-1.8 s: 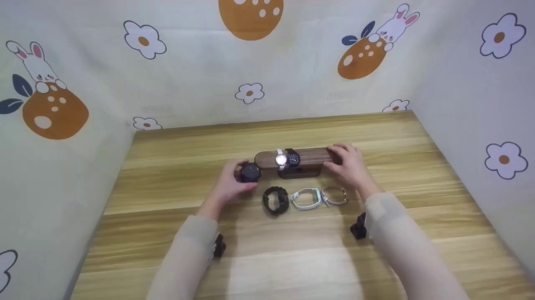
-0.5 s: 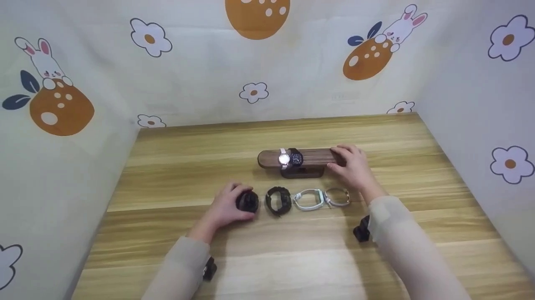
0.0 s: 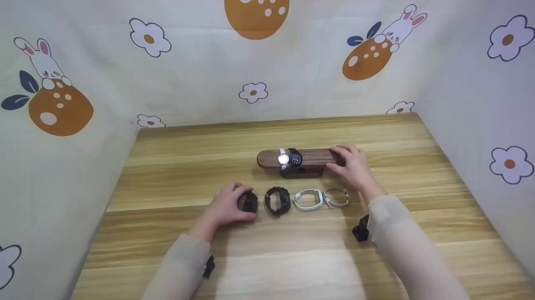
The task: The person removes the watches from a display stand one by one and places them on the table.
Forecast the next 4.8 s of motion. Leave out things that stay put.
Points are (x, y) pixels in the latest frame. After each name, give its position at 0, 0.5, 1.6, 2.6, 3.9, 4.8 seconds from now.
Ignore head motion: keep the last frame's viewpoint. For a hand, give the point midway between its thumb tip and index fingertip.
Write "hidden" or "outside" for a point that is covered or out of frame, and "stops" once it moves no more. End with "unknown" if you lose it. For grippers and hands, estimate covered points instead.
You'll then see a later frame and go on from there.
white-strapped watch with round white dial: (283, 159) (283, 159) (283, 159) (283, 159) (272, 159) (271, 157)
left hand: (252, 204) (254, 178) (278, 162) (282, 161) (272, 162) (271, 161)

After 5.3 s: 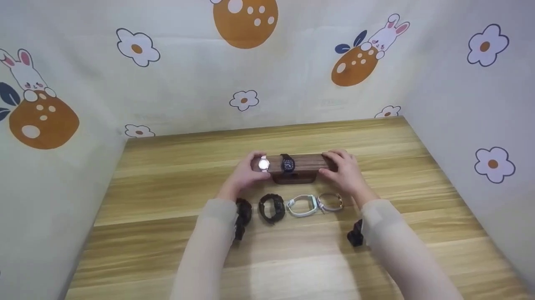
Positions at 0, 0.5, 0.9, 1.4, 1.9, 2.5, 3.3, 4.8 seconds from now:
white-strapped watch with round white dial: (263, 164) (261, 164) (260, 164) (257, 164) (255, 163) (258, 163) (246, 168) (219, 187)
left hand: (263, 167) (261, 167) (262, 167) (260, 167) (256, 166) (256, 168) (246, 172) (217, 188)

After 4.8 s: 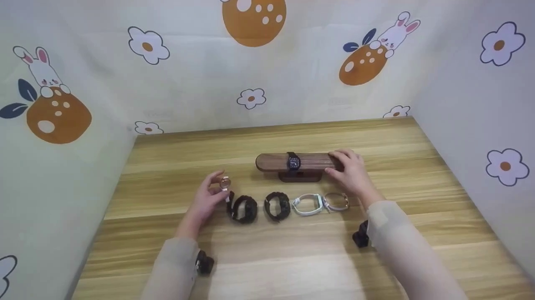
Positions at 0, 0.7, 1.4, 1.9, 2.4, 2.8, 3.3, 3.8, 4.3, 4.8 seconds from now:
white-strapped watch with round white dial: (225, 184) (215, 193) (217, 203) (212, 207) (211, 210) stops
left hand: (223, 184) (214, 195) (216, 207) (215, 213) (213, 215) (211, 205) (218, 196) (232, 185) (247, 175) (260, 168)

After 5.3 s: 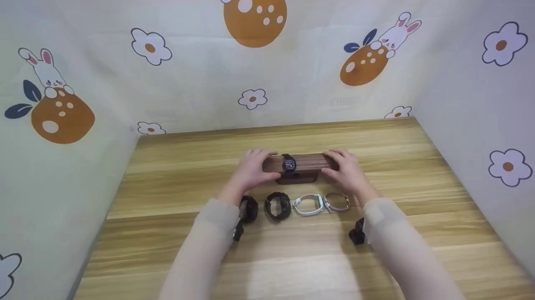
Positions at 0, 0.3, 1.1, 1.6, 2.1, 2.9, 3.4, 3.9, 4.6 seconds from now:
small black square-faced watch: (288, 164) (288, 164) (287, 165) (282, 164) (272, 164) (265, 165) (265, 164) (265, 165) (259, 163)
left hand: (275, 166) (282, 166) (290, 168) (282, 166) (273, 166) (266, 168) (265, 168) (266, 167) (261, 167)

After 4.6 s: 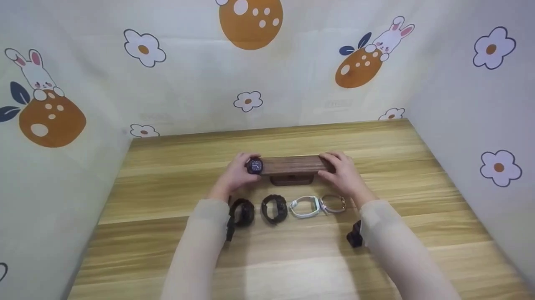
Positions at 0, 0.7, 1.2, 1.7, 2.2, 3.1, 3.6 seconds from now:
small black square-faced watch: (255, 166) (237, 166) (228, 171) (215, 176) (204, 185) (190, 203) (188, 212)
left hand: (257, 169) (238, 169) (229, 174) (216, 179) (206, 187) (192, 205) (187, 215)

